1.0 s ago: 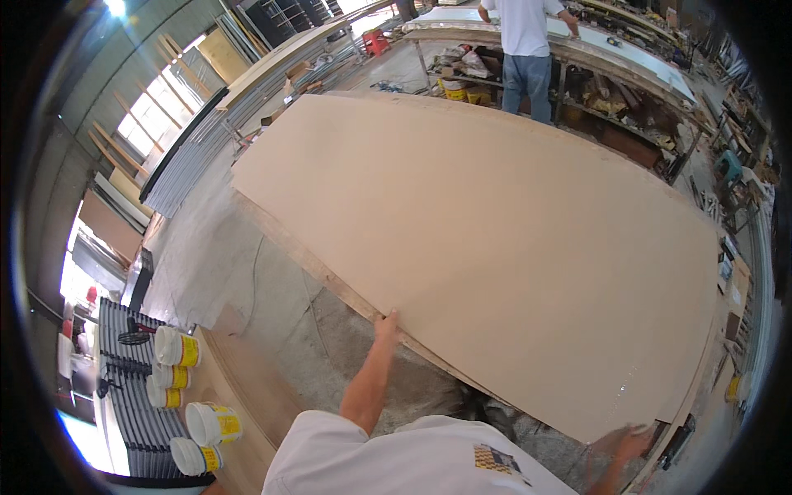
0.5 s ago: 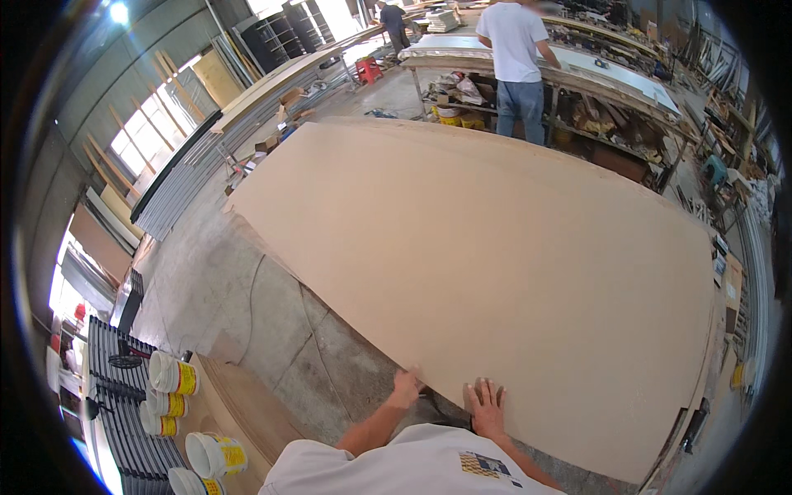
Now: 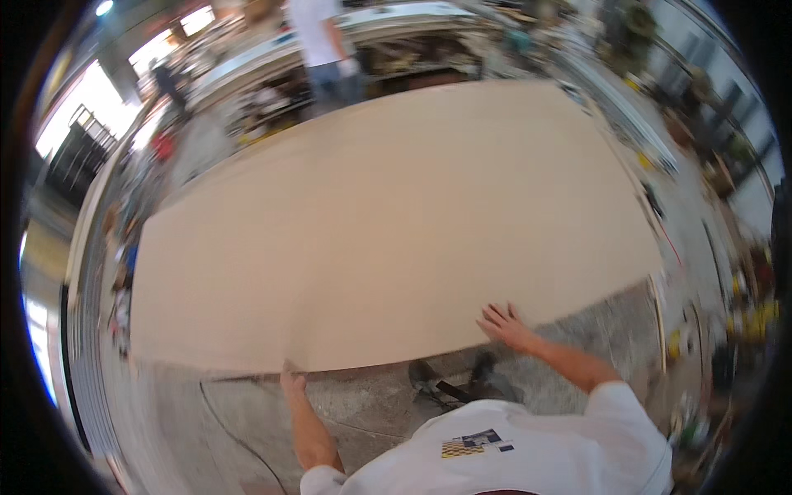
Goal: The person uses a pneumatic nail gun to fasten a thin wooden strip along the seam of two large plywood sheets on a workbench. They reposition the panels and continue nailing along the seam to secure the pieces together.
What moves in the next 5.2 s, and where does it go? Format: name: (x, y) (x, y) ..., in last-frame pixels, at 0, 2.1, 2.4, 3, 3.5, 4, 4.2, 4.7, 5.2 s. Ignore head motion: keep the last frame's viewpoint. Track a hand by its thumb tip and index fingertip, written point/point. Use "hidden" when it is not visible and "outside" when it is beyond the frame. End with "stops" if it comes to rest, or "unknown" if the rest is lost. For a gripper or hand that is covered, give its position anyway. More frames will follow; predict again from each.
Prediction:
large plywood sheet: (384, 229) outside (371, 64) (390, 147) (371, 181) (305, 224) (303, 221) (310, 218) (348, 209)

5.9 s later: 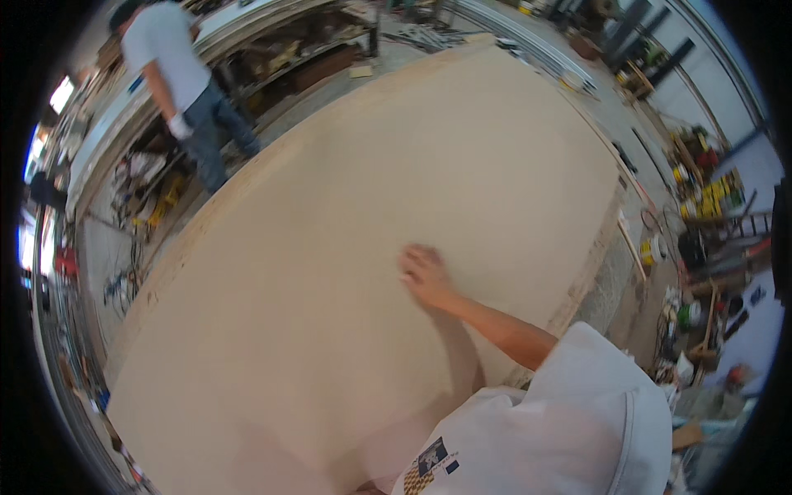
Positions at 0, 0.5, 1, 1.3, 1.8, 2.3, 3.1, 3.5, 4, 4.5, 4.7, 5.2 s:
large plywood sheet: (346, 278) (426, 249) (446, 221) (450, 218) (440, 210) (436, 177) (446, 180) stops
pneumatic nail gun: (625, 158) (625, 158) (625, 158) (625, 158) (625, 158) (625, 158) (621, 156) (630, 149) (526, 51) (479, 56) stops
left hand: (325, 461)/(317, 463) (433, 272)/(423, 249) (511, 189)/(498, 167) (510, 187)/(498, 165) (507, 176)/(496, 155) (504, 109)/(489, 94) stops
right hand: (406, 276)/(404, 257) (583, 236)/(595, 232) (577, 225)/(588, 226) (580, 221)/(590, 221) (565, 162)/(564, 145) (572, 147)/(571, 133) (626, 166)/(629, 159) (632, 154)/(634, 152) (526, 50)/(525, 56) (473, 53)/(472, 56) stops

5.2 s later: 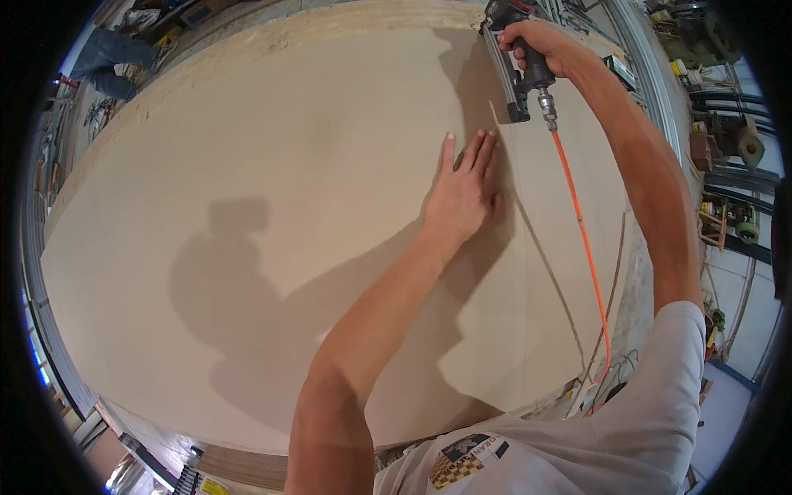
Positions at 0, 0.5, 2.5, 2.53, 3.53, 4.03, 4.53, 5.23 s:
pneumatic nail gun: (515, 47) (596, 216) (564, 155) (564, 154) (630, 335) (627, 328) (627, 328) (636, 286)
left hand: (503, 190)/(496, 143) (485, 176)/(486, 140) (511, 222)/(524, 185) (511, 221)/(523, 184) (606, 241)/(601, 234) (569, 252)/(570, 239) (538, 183)/(546, 139) (479, 252)/(451, 206)
right hand: (503, 37)/(502, 40) (589, 235)/(578, 215) (558, 164)/(548, 163) (558, 164)/(549, 163) (626, 335)/(628, 332) (624, 326)/(624, 325) (626, 324)/(625, 324) (631, 294)/(624, 275)

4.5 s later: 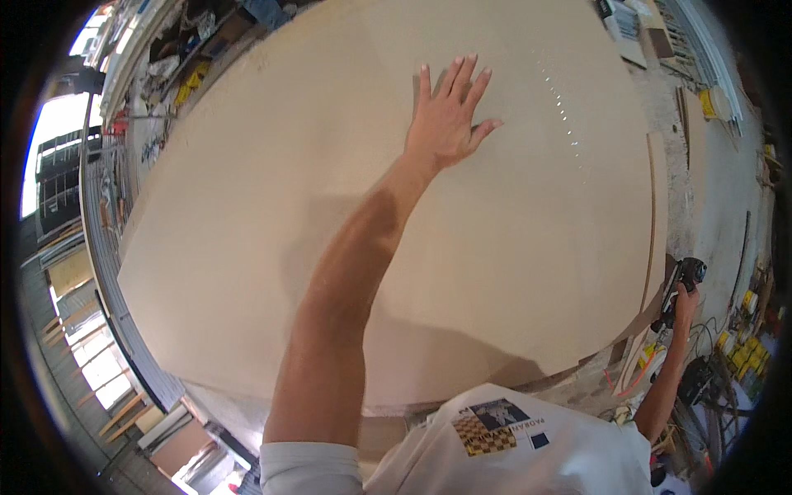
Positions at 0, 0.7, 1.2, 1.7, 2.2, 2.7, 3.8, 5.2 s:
pneumatic nail gun: (683, 283) (632, 210) (418, 96) (417, 95) (418, 94) (416, 93) (473, 251) (492, 298)
left hand: (498, 113)/(488, 65) (462, 197)/(421, 157) (481, 210)/(448, 170) (489, 207)/(454, 165) (491, 206)/(457, 164) (494, 204)/(459, 164) (419, 143)/(425, 114) (437, 139)/(437, 105)
right hand: (682, 279)/(683, 279) (622, 221)/(617, 199) (407, 106)/(410, 107) (403, 106)/(410, 106) (407, 104)/(413, 103) (405, 104)/(410, 102) (462, 270)/(456, 255) (479, 317)/(476, 305)

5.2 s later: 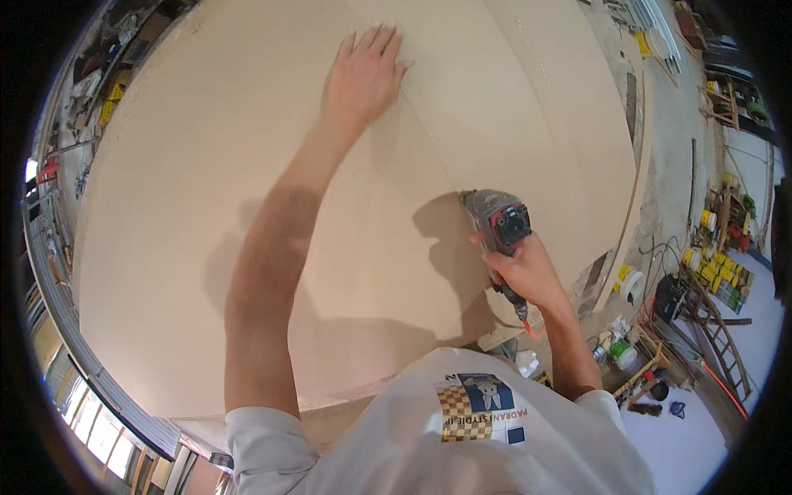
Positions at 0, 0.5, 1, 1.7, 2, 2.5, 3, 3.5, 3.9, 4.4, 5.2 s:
pneumatic nail gun: (499, 229) (495, 245) (487, 249) (492, 251) (499, 280) (505, 315) (509, 314) (512, 335) (510, 338) (511, 339) (568, 313)
left hand: (403, 62)/(401, 28) (442, 45)/(415, 2) (436, 39)/outside (434, 39)/outside (439, 36)/outside (419, 30)/outside unknown
right hand: (489, 253)/(480, 241) (486, 277)/(485, 254) (480, 279)/(486, 263) (479, 281)/(487, 267) (493, 306)/(495, 284) (504, 339)/(506, 312) (508, 335)/(508, 310) (512, 354)/(512, 330) (511, 359)/(510, 334) (511, 356)/(511, 338) (559, 330)/(554, 314)

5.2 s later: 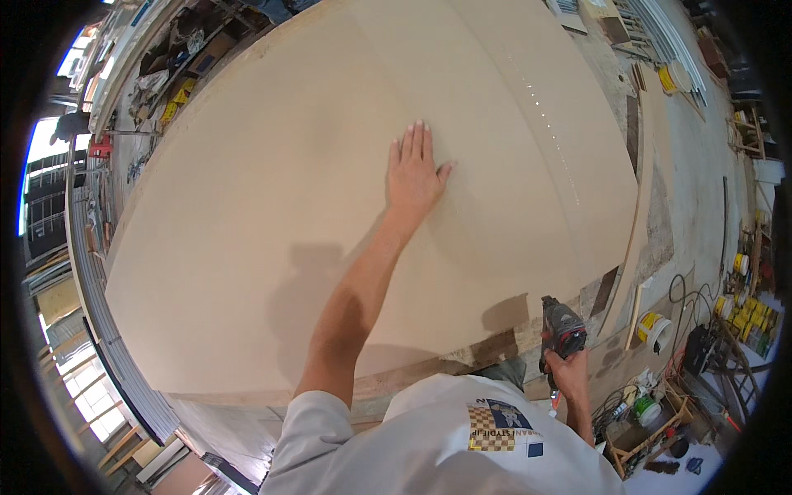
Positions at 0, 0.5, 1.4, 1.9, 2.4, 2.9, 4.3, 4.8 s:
pneumatic nail gun: (561, 334) (563, 321) (621, 366) (623, 326) (591, 301) (581, 289) (570, 289) (567, 290)
thin wooden strip: (651, 192) (651, 192) (645, 221) (396, 160) (385, 133) (385, 131) (403, 155) (408, 155)
left hand: (449, 161)/(423, 127) (408, 64)/(383, 40) (613, 228)/(617, 225) (397, 182)/(405, 154) (399, 116)/(387, 92) (396, 119)/(386, 95) (404, 114)/(393, 92) (410, 115)/(397, 92)
right hand: (550, 351)/(547, 335) (548, 336)/(548, 327) (607, 381)/(611, 367) (612, 340)/(616, 324) (575, 321)/(579, 297) (568, 310)/(572, 283) (559, 309)/(556, 289) (556, 310)/(551, 293)

